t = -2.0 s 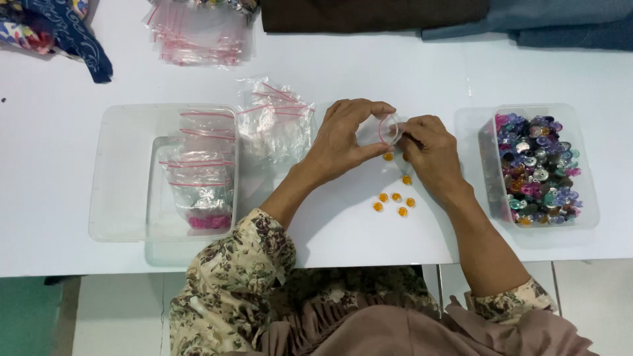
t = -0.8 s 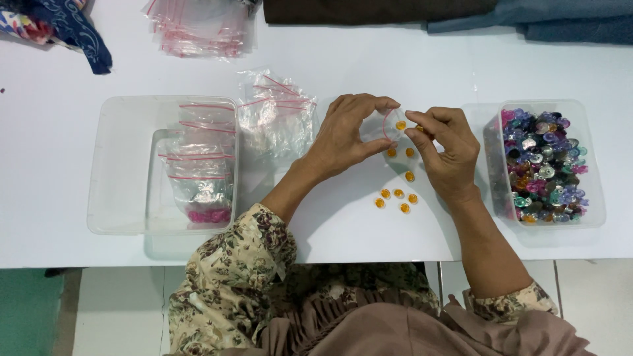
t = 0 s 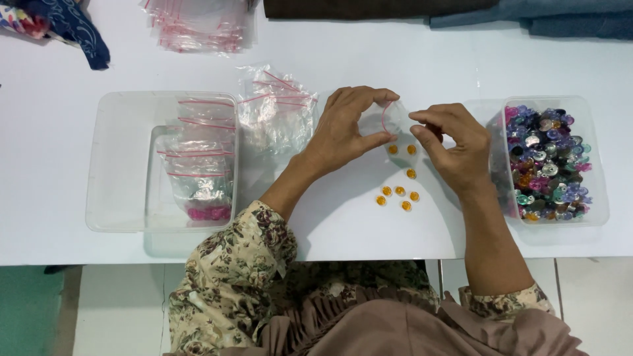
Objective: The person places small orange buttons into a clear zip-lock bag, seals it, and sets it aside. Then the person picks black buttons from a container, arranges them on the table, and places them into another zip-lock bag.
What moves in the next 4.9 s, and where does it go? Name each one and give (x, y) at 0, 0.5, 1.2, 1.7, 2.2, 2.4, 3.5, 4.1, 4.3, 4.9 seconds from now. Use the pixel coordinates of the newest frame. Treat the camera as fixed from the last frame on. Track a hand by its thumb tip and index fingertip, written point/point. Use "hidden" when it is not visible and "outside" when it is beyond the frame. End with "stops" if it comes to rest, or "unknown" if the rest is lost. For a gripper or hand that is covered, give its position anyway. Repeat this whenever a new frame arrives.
clear zip-lock bag with red seal: (386, 120) (385, 114) (390, 123) (388, 124) (389, 126) (390, 126) (392, 123) (403, 141) stops
small orange button: (393, 149) (393, 149) (417, 123) (383, 125) hidden hidden hidden hidden hidden hidden
small orange button: (411, 149) hidden hidden (420, 128) (412, 131) hidden hidden hidden hidden hidden
small orange button: (411, 173) (411, 173) (411, 173) (411, 173) (411, 173) (411, 173) hidden hidden hidden (440, 148)
small orange button: (400, 191) (400, 191) (400, 191) (400, 191) (400, 191) (400, 191) (398, 174) (430, 144) (427, 145) (395, 141)
left hand: (394, 139)/(396, 94) (391, 133)/(393, 90) (401, 143)/(404, 100) (399, 143)/(402, 100) (400, 145)/(405, 103) (400, 146)/(403, 104) (402, 143)/(402, 103) (410, 159)/(416, 119) stops
right hand: (413, 126)/(414, 113) (393, 157)/(389, 142) (414, 127)/(414, 115) (413, 128)/(412, 114) (409, 135)/(411, 120) (411, 133)/(414, 118) (399, 178)/(396, 170) (430, 148)/(431, 136) stops

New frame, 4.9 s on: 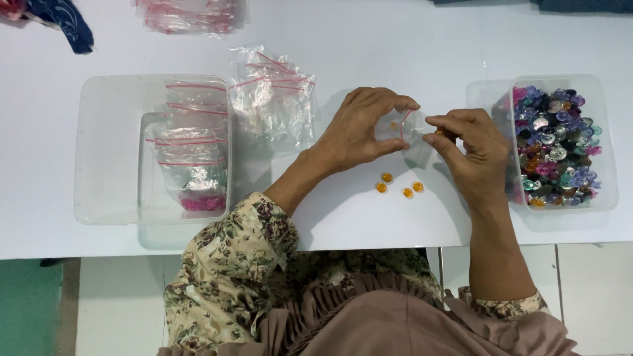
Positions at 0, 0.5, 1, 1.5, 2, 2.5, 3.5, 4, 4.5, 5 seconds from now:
clear zip-lock bag with red seal: (402, 127) (402, 130) (395, 118) (399, 119) (395, 117) (394, 119) (374, 84) (386, 97) (389, 105) (389, 107)
small orange button: (440, 133) (388, 131) hidden hidden hidden hidden hidden hidden hidden hidden
small orange button: (408, 193) (408, 193) (409, 193) (424, 136) (430, 116) hidden hidden hidden hidden hidden
small orange button: (418, 187) (418, 187) (419, 187) (424, 165) (429, 142) (435, 119) hidden hidden hidden hidden
small orange button: (381, 187) (381, 187) (381, 187) (381, 187) (381, 187) (381, 187) (381, 187) (395, 150) (432, 89) (420, 103)
left hand: (408, 146)/(416, 103) (407, 148)/(416, 107) (405, 140)/(409, 97) (408, 138)/(412, 97) (403, 138)/(409, 94) (403, 139)/(408, 97) (393, 105)/(385, 61) (401, 119)/(398, 76) (406, 126)/(402, 83) (407, 133)/(404, 87)
right hand: (428, 132)/(431, 117) (427, 134)/(431, 119) (409, 199)/(408, 173) (422, 142)/(424, 130) (427, 116)/(435, 108) (421, 119)/(429, 103) (380, 205)/(377, 178) (396, 153)/(395, 145) (427, 88)/(429, 83) (412, 106)/(417, 92)

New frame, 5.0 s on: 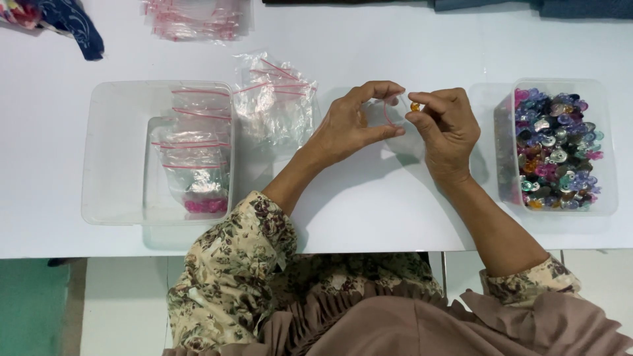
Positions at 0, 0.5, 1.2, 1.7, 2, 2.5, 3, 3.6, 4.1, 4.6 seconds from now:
clear zip-lock bag with red seal: (387, 110) (389, 114) (384, 106) (385, 107) (388, 112) (382, 100) (398, 95) (413, 83) (407, 86) (401, 81)
small orange button: (387, 181) (387, 181) (387, 181) (398, 235) (412, 185) hidden hidden hidden hidden hidden
left hand: (404, 136)/(401, 90) (405, 139)/(403, 94) (400, 130)/(395, 86) (401, 127)/(397, 88) (402, 134)/(402, 95) (389, 108)/(400, 84) (396, 114)/(401, 85) (394, 121)/(396, 91) (397, 111)/(395, 96) (388, 112)/(390, 83)
right hand: (410, 109)/(414, 95) (414, 106)/(420, 92) (415, 162)/(411, 137) (401, 241)/(398, 228) (412, 191)/(415, 177) (424, 91)/(424, 76) (386, 127)/(392, 120) (406, 105)/(403, 114) (395, 116)/(402, 113) (391, 118)/(398, 112)

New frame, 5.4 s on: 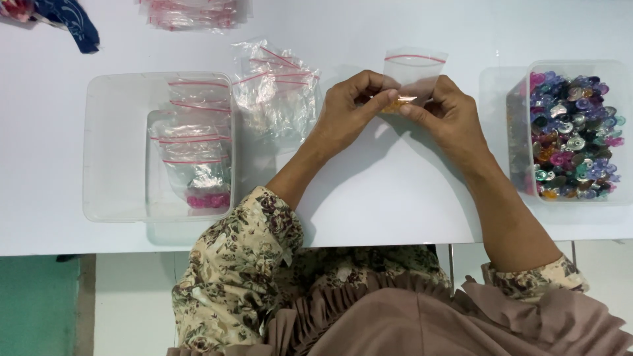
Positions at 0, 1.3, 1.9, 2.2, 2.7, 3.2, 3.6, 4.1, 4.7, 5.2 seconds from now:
clear zip-lock bag with red seal: (410, 81) (425, 94) (422, 96) (421, 93) (416, 96) (409, 104) (413, 86) (412, 94) (415, 99) (422, 106)
left hand: (397, 92)/(398, 84) (408, 116)/(405, 102) (407, 107)/(399, 109) (407, 108)/(404, 107) (400, 101)/(399, 105) (402, 107)/(396, 108) (403, 101)/(400, 106) (411, 104)/(405, 109) (413, 115)/(403, 120) (409, 124)/(399, 129)
right hand: (398, 110)/(404, 101) (409, 103)/(413, 100) (413, 97)/(416, 95) (417, 100)/(424, 98) (412, 100)/(415, 97) (413, 102)/(412, 104) (410, 106)/(410, 102) (409, 99)/(413, 98) (426, 82)/(426, 92) (397, 114)/(401, 105)

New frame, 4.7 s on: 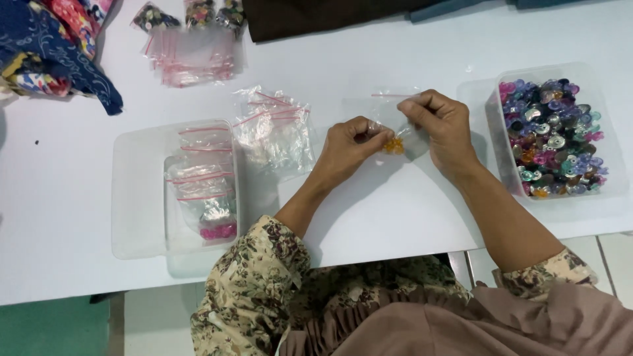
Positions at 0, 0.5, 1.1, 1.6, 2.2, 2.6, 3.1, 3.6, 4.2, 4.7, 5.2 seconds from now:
clear zip-lock bag with red seal: (394, 120) (401, 125) (388, 113) (382, 109) (387, 112) (392, 114) (395, 116) (392, 125) (389, 128) (390, 138) (391, 146)
left hand: (394, 134)/(387, 139) (393, 142)/(385, 147) (392, 128)/(387, 132) (389, 121)/(384, 124) (378, 114)/(378, 113) (383, 118)/(383, 120) (385, 126)/(387, 121) (386, 125)/(385, 121) (389, 130)/(385, 121) (389, 129)/(387, 128) (388, 131)/(387, 132)
right hand: (400, 104)/(403, 112) (377, 135)/(380, 127) (393, 106)/(393, 117) (389, 116)/(395, 124) (386, 122)/(391, 117) (400, 109)/(400, 110) (407, 102)/(408, 101) (390, 126)/(392, 115) (398, 119)/(399, 115) (393, 126)/(395, 125) (392, 126)/(393, 128)

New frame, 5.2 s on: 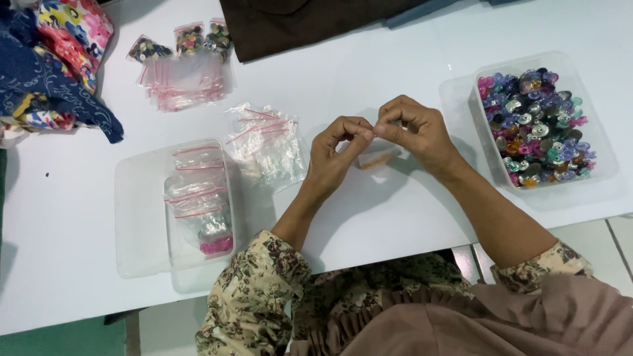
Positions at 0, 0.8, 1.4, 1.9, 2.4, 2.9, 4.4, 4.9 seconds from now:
clear zip-lock bag with red seal: (376, 148) (374, 144) (367, 143) (363, 143) (360, 145) (354, 140) (263, 139) (186, 147)
bunch of filled zip-lock bags: (201, 200) (201, 200) (201, 200) (201, 200) (201, 200) (201, 200) (208, 212) (202, 228)
left hand: (371, 135)/(371, 136) (366, 131)/(369, 132) (352, 128)/(355, 128) (349, 125)/(351, 128) (348, 126)/(350, 128) (345, 122)/(345, 122) (186, 180)/(198, 172) (188, 225)/(194, 215)
right hand: (375, 129)/(377, 131) (362, 151)/(364, 142) (346, 164)/(351, 155) (352, 149)/(350, 144) (348, 165)/(351, 159) (350, 150)/(354, 155) (271, 130)/(266, 127) (184, 136)/(180, 128)

